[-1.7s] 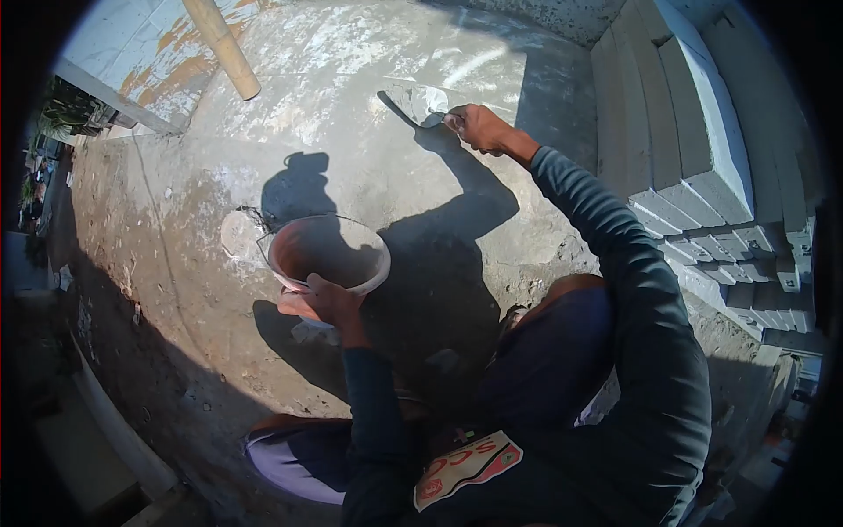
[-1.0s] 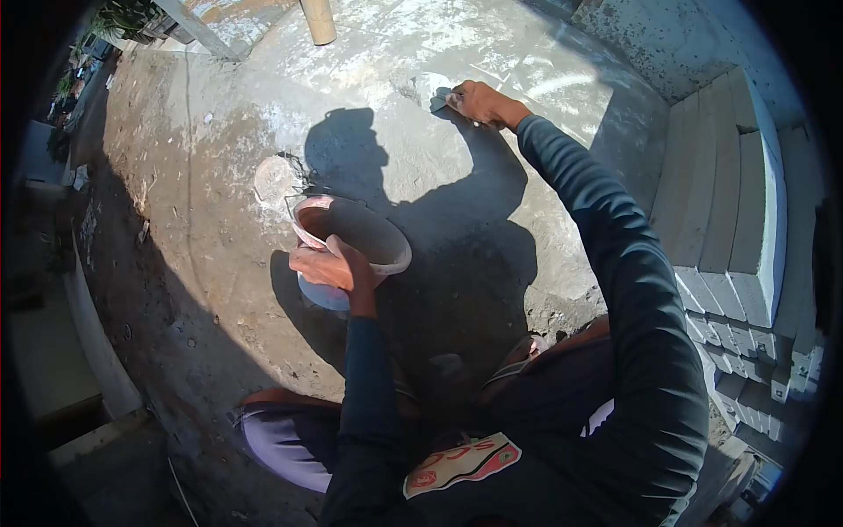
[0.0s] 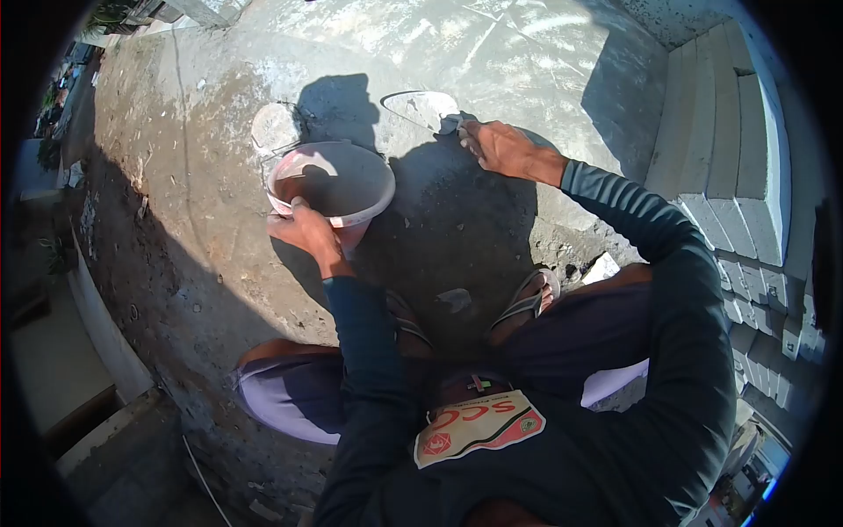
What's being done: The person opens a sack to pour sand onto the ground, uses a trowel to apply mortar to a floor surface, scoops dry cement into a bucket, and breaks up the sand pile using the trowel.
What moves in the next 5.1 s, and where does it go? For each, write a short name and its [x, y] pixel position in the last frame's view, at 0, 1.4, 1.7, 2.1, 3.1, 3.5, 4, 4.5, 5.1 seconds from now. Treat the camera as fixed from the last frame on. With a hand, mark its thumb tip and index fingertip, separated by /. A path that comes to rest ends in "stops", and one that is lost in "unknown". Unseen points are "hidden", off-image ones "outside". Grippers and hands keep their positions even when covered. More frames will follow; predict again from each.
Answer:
pink plastic bucket: [331, 188] hidden hidden hidden [752, 478] [734, 508] [711, 502] [694, 490] [695, 491]
metal trowel with wooden handle: [429, 112] outside outside outside outside outside [684, 526] [654, 503] [657, 502]
right hand: [466, 147]/[468, 137] outside outside outside outside outside [688, 526]/[683, 525] [654, 505]/[650, 505] [660, 504]/[657, 501]

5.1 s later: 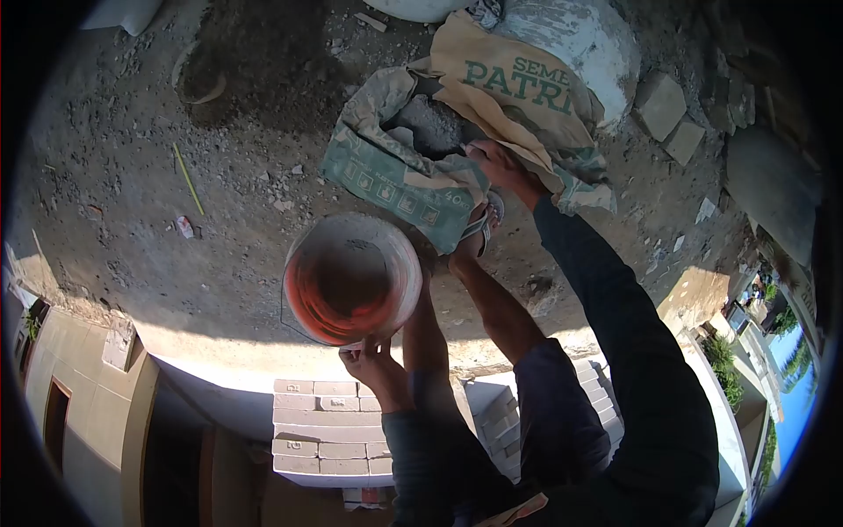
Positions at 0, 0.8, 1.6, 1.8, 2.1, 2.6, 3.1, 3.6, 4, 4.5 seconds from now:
pink plastic bucket: [352, 279] [353, 236] [335, 247] [331, 263] [332, 271] [354, 230] [342, 196] [285, 171] [266, 206] [291, 229]
metal trowel with wooden handle: [437, 129] [364, 230] [475, 130] [436, 127] [430, 136] [495, 158] [394, 238] [417, 181] [483, 150] [436, 134]
left hand: [373, 332]/[355, 332] [359, 282]/[341, 282] [341, 307]/[323, 299] [342, 318]/[324, 312] [340, 322]/[324, 313] [349, 291]/[342, 282] [318, 275]/[315, 257] [272, 253]/[270, 233] [270, 269]/[260, 251] [294, 282]/[277, 273]
right hand: [467, 150]/[468, 146] [421, 256]/[420, 231] [491, 149]/[494, 135] [465, 145]/[466, 141] [458, 154]/[458, 149] [524, 202]/[513, 200] [412, 289]/[422, 262] [416, 264]/[434, 231] [486, 201]/[497, 186] [454, 149]/[458, 145]

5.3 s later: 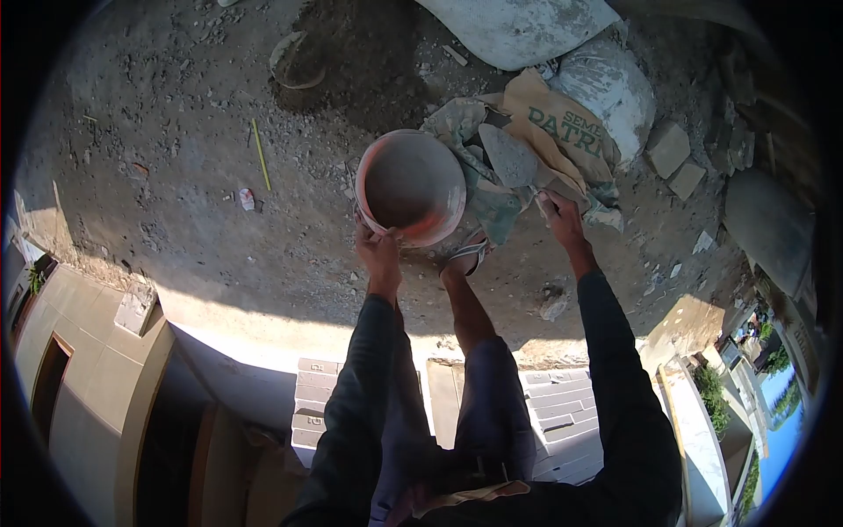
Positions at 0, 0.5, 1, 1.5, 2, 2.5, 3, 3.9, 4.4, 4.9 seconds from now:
pink plastic bucket: [410, 188] [375, 166] [280, 147] [274, 140] [313, 159] [351, 169] [373, 122] [194, 78] [197, 70] [223, 32]
metal trowel with wooden handle: [511, 159] [383, 174] [345, 107] [506, 144] [528, 159] [497, 151] [495, 145] [298, 51] [313, 52] [311, 51]
left hand: [396, 229]/[383, 217] [357, 210]/[348, 201] [268, 194]/[258, 186] [261, 189]/[250, 178] [292, 209]/[280, 193] [332, 212]/[318, 196] [339, 162]/[328, 144] [176, 110]/[175, 104] [163, 98]/[169, 80] [185, 53]/[194, 41]
right hand: [540, 198]/[539, 192] [433, 221]/[433, 192] [377, 177]/[394, 155] [513, 193]/[525, 181] [531, 175]/[538, 166] [513, 170]/[517, 166] [522, 191]/[516, 188] [296, 93]/[301, 77] [316, 96]/[321, 80] [320, 97]/[328, 85]

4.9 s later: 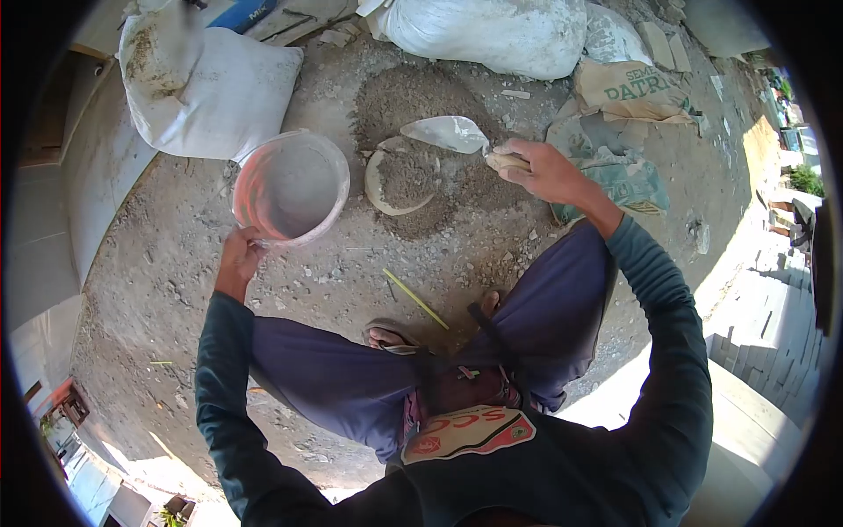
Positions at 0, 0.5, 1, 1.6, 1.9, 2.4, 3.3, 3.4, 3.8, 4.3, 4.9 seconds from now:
pink plastic bucket: [291, 188] [295, 184] [303, 175] [299, 176] [299, 176] [302, 174] [295, 167] [288, 167] [281, 197] [285, 202] [287, 203]
metal trowel with wooden handle: [452, 136] [418, 170] [424, 155] [431, 162] [456, 154] [496, 130] [592, 155] [598, 146] [543, 156] [545, 142] [523, 143]
left hand: [258, 230]/[258, 214] [262, 212]/[261, 199] [250, 170]/[255, 172] [249, 177]/[251, 178] [248, 182]/[248, 182] [250, 178]/[250, 179] [245, 160]/[247, 162] [241, 159]/[243, 160] [244, 213]/[241, 214] [252, 227]/[251, 225] [252, 229]/[255, 227]
right hand: [503, 174]/[496, 159] [459, 192]/[454, 181] [453, 189]/[451, 176] [457, 213]/[462, 194] [497, 187]/[500, 179] [534, 181]/[542, 170] [584, 185]/[591, 183] [588, 178]/[595, 176] [539, 194]/[549, 186] [543, 188]/[553, 183] [527, 181]/[540, 176]

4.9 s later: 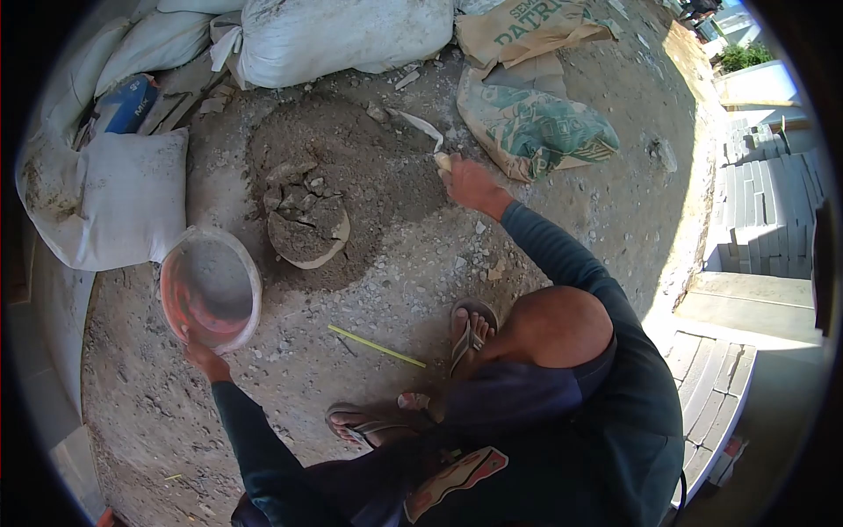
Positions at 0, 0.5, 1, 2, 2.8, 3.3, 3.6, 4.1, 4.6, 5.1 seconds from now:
metal trowel with wooden handle: [424, 130] [416, 175] [408, 212] [346, 175] [321, 217] [265, 212] [279, 223] [253, 162] [276, 156] [280, 170]
right hand: [445, 170]/[458, 158] [426, 223]/[438, 215] [462, 244]/[465, 221] [391, 252]/[401, 225] [376, 247]/[389, 228] [339, 234]/[336, 206] [317, 233]/[342, 218] [316, 205]/[330, 177] [320, 197]/[347, 174] [343, 199]/[352, 171]

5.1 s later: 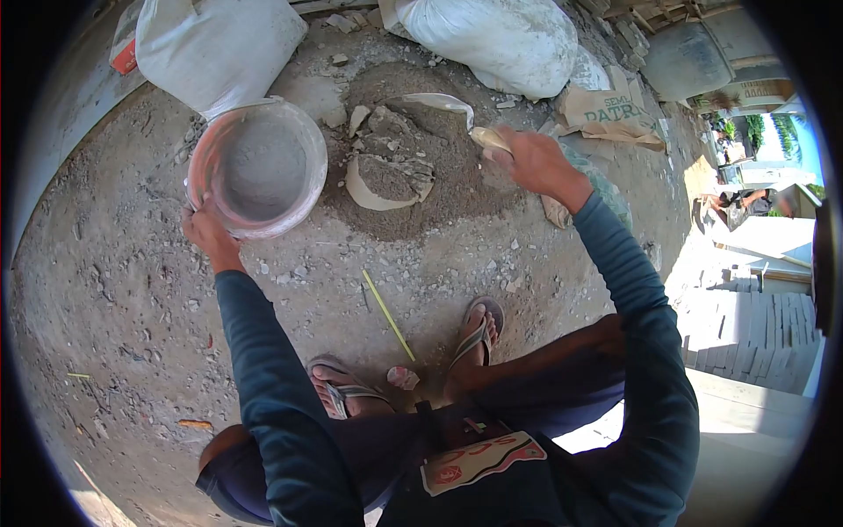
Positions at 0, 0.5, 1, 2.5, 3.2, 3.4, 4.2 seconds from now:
metal trowel with wooden handle: [444, 105] [419, 107] [407, 112] [429, 164] [429, 158] [445, 144] [483, 72]
right hand: [488, 158]/[498, 143] [452, 151]/[463, 141] [438, 145]/[450, 152] [489, 209]/[490, 182] [483, 193]/[478, 172] [511, 190]/[507, 167] [490, 146]/[504, 141]

